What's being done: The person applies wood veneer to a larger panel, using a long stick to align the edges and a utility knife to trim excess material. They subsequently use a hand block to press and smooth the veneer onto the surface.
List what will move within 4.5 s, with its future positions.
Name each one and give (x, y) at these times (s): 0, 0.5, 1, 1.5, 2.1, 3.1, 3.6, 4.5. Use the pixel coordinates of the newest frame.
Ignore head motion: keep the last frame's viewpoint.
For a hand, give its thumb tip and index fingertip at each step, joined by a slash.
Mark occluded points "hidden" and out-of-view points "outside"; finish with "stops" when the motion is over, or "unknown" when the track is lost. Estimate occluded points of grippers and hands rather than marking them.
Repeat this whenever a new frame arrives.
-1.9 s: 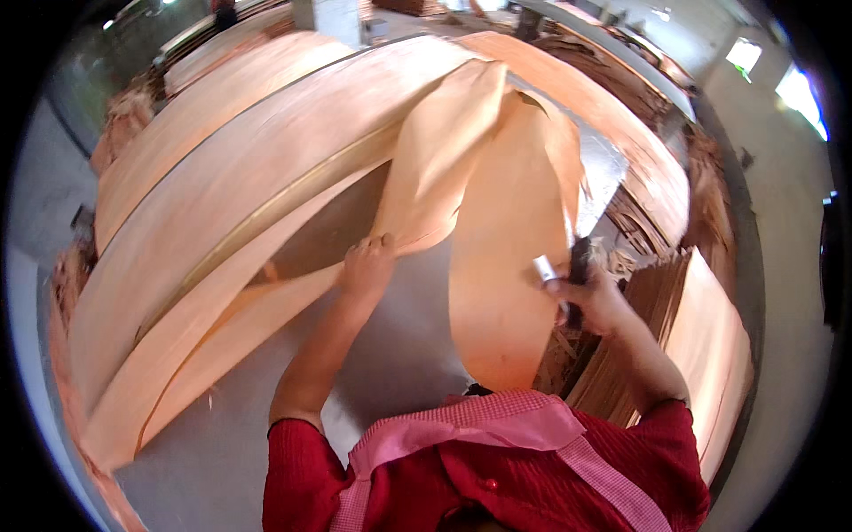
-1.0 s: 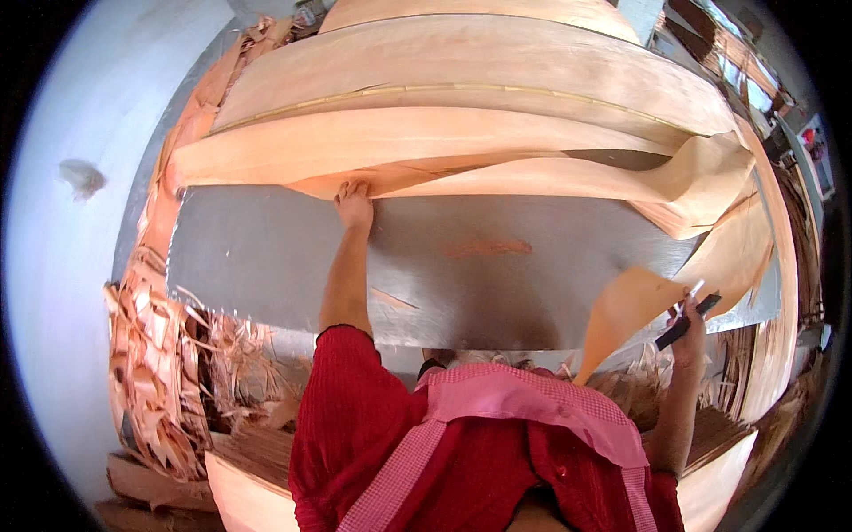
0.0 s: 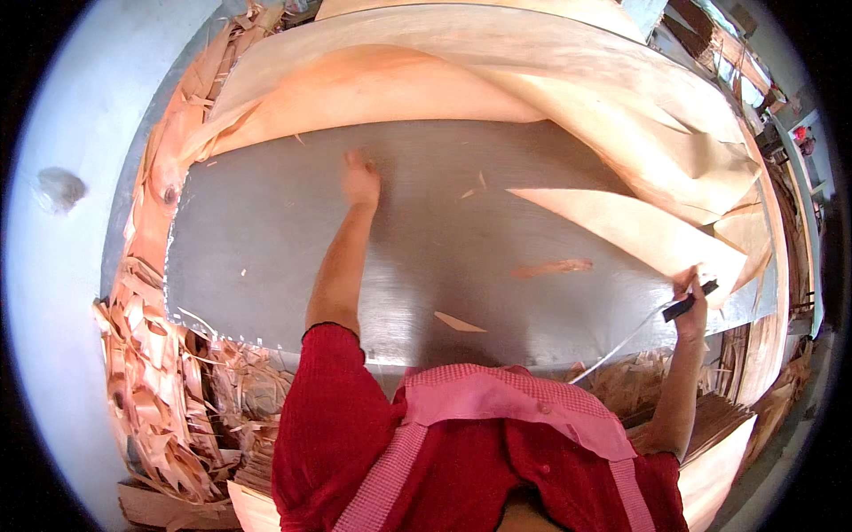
split wood veneer sheet: (446, 90) (446, 100) (426, 105) (392, 131) (411, 237) (330, 238) (322, 274) (424, 256)
black utility knife: (690, 301) (636, 313) (643, 314) (645, 317) (627, 336) (539, 345) (534, 349) (493, 346)
white tape strip: (632, 335) (606, 346) (601, 352) (597, 355) (625, 322) (502, 365) (481, 369) (455, 368)
left hand: (373, 158)/(358, 148) (358, 131)/(358, 122) (327, 76)/(329, 75) (252, 104)/(258, 99) (319, 271)/(312, 238) (248, 211)/(234, 204) (237, 265)/(234, 258) (286, 189)/(285, 185)
right hand: (694, 274)/(689, 266) (640, 289)/(637, 284) (649, 286)/(645, 282) (645, 294)/(640, 290) (627, 314)/(621, 305) (537, 321)/(536, 313) (537, 328)/(535, 318) (495, 325)/(490, 318)

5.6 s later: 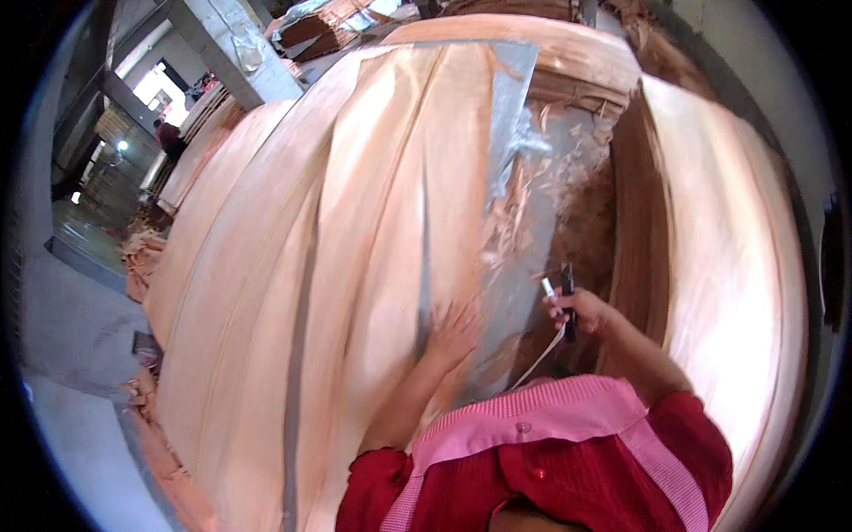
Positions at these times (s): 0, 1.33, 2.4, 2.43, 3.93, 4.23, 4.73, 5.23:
split wood veneer sheet: (359, 253) (448, 60) (450, 77) (450, 77) (420, 100) (429, 86) (438, 92) (447, 87)
black utility knife: (568, 301) (618, 76) (517, 16) (513, 17) (390, 67) (373, 53) (385, 69) (403, 62)
white tape strip: (556, 335) (610, 86) (526, 23) (522, 23) (416, 57) (402, 49) (413, 57) (418, 54)
left hand: (464, 338)/(465, 316) (497, 64)/(493, 57) (510, 53)/(504, 52) (510, 51)/(504, 51) (454, 56)/(446, 57) (459, 54)/(451, 55) (468, 51)/(461, 53) (486, 50)/(477, 52)
right hand: (552, 300)/(546, 303) (611, 73)/(607, 74) (512, 18)/(513, 20) (508, 18)/(509, 20) (398, 68)/(394, 69) (379, 53)/(374, 54) (390, 69)/(384, 69) (407, 60)/(403, 61)

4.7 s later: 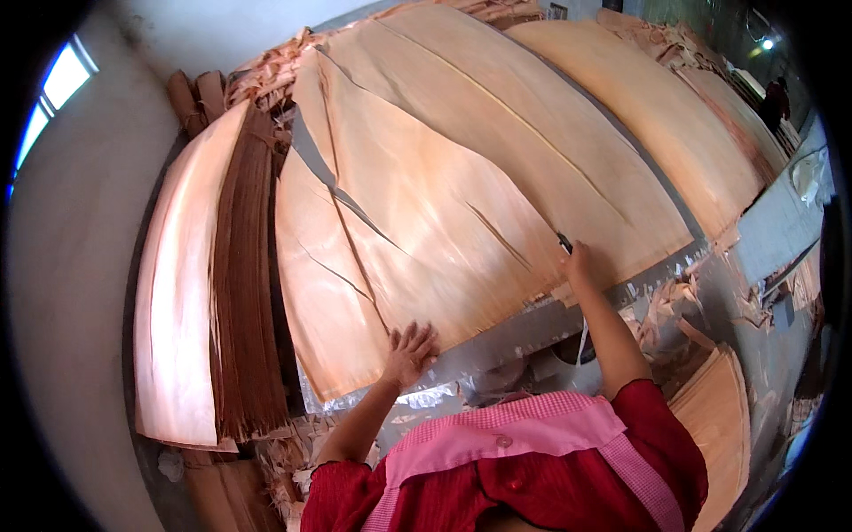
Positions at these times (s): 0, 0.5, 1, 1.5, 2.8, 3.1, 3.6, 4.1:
split wood veneer sheet: (386, 213) (385, 229) (331, 204) stops
black utility knife: (566, 245) (556, 279) (652, 265) (690, 237) (661, 207) (672, 198) (668, 157) (620, 156)
white tape strip: (583, 332) (569, 337) (629, 314) (687, 260) (674, 247) (680, 235) (681, 193) (645, 203)
left hand: (434, 360)/(434, 334) (404, 383)/(409, 357) (506, 315)/(510, 292) (644, 227)/(644, 214) (648, 203)/(652, 186) (644, 206)/(647, 194) (602, 146)/(600, 131) (609, 155)/(606, 137)
right hand: (563, 255)/(572, 248) (557, 292)/(564, 287) (642, 266)/(642, 271) (679, 228)/(677, 231) (652, 200)/(654, 206) (666, 203)/(668, 206) (658, 152)/(657, 155) (610, 148)/(612, 151)

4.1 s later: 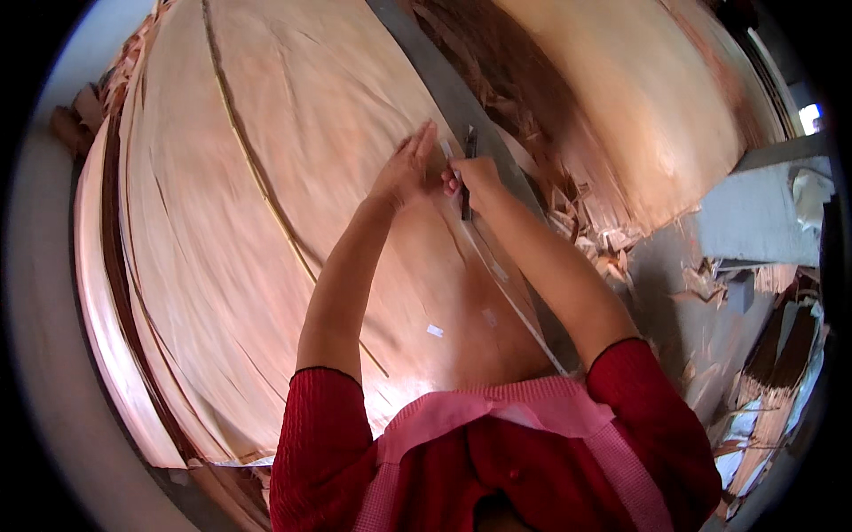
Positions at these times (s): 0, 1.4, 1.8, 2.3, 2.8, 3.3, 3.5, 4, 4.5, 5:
black utility knife: (469, 173) (395, 37) (735, 112) (543, 300) (525, 254) (530, 250) (524, 255) (521, 295) (518, 295) (543, 230)
white tape strip: (495, 277) (481, 166) (620, 176) (525, 283) (568, 303) (527, 256) (524, 262) (558, 305) (508, 294) (534, 265)
left hand: (443, 173)/(441, 137) (381, 96)/(365, 74) (451, 218)/(458, 201) (488, 266)/(500, 255) (485, 263)/(493, 253) (489, 271)/(496, 263) (493, 269)/(498, 258) (493, 276)/(506, 259) (499, 289)/(515, 276) (495, 290)/(511, 274)
right hand: (448, 159)/(450, 166) (413, 41)/(416, 43) (709, 104)/(702, 100) (530, 286)/(527, 287) (517, 271)/(530, 263) (521, 270)/(535, 259) (520, 273)/(532, 266) (508, 276)/(506, 282) (507, 275)/(502, 283) (544, 260)/(553, 262)

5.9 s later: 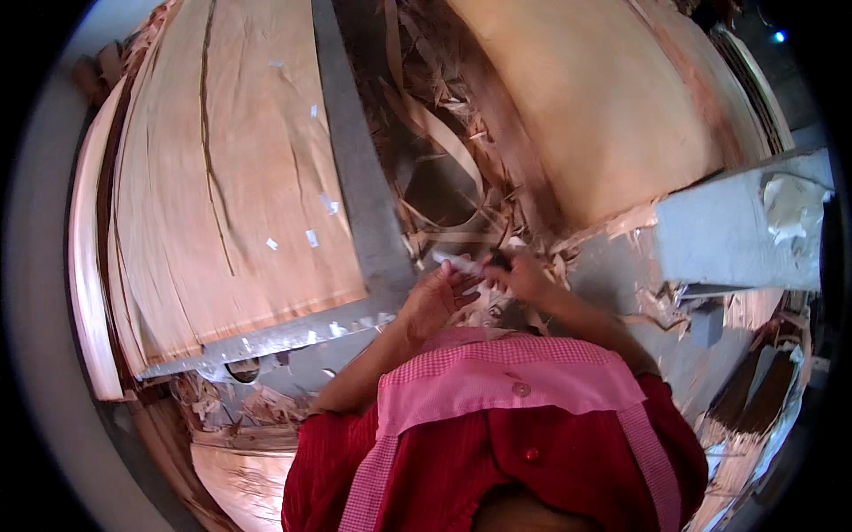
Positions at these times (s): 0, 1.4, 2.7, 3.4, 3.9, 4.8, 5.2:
black utility knife: (501, 259) outside (260, 37) (282, 2) outside (331, 247) (346, 251)
white tape strip: (462, 265) (365, 2) (298, 31) (321, 21) (320, 11) (371, 237) (353, 258)
left hand: (446, 264)/(468, 260) (300, 44)/(281, 43) (263, 43)/(249, 44) (253, 65)/(233, 88) (324, 75)/(296, 87) (532, 283)/(521, 301) (539, 384)/(535, 383)
right hand: (484, 269)/(485, 265) outside (255, 44)/(260, 44) (285, 5)/(290, 4) outside (327, 273)/(336, 271) (334, 272)/(341, 274)

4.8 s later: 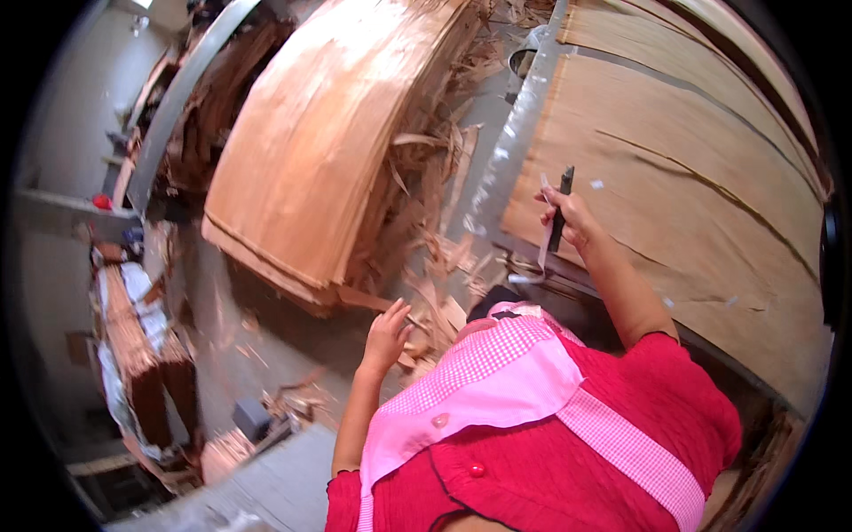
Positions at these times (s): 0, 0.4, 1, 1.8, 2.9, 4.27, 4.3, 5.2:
split wood veneer sheet: (692, 56) (692, 56) (692, 56) (640, 53) outside stops
black utility knife: (560, 210) (549, 219) (558, 234) (507, 104) (582, 90) (582, 90) (582, 91) (525, 49)
white tape strip: (543, 246) (540, 220) (550, 214) (502, 93) (549, 84) (538, 90) (537, 89) (531, 48)
left hand: (409, 328)/(405, 310) (335, 271)/(339, 268) (526, 71)/(544, 53) (546, 62)/(570, 64) (547, 65)/(570, 68) (547, 71)/(574, 71) (546, 74)/(573, 74) (602, 18)/(618, 21)
right hand: (544, 191)/(540, 198) (541, 197)/(536, 200) (554, 212)/(550, 219) (502, 93)/(502, 99) (568, 81)/(561, 88) (571, 85)/(565, 91) (571, 84)/(564, 90) (534, 47)/(532, 50)

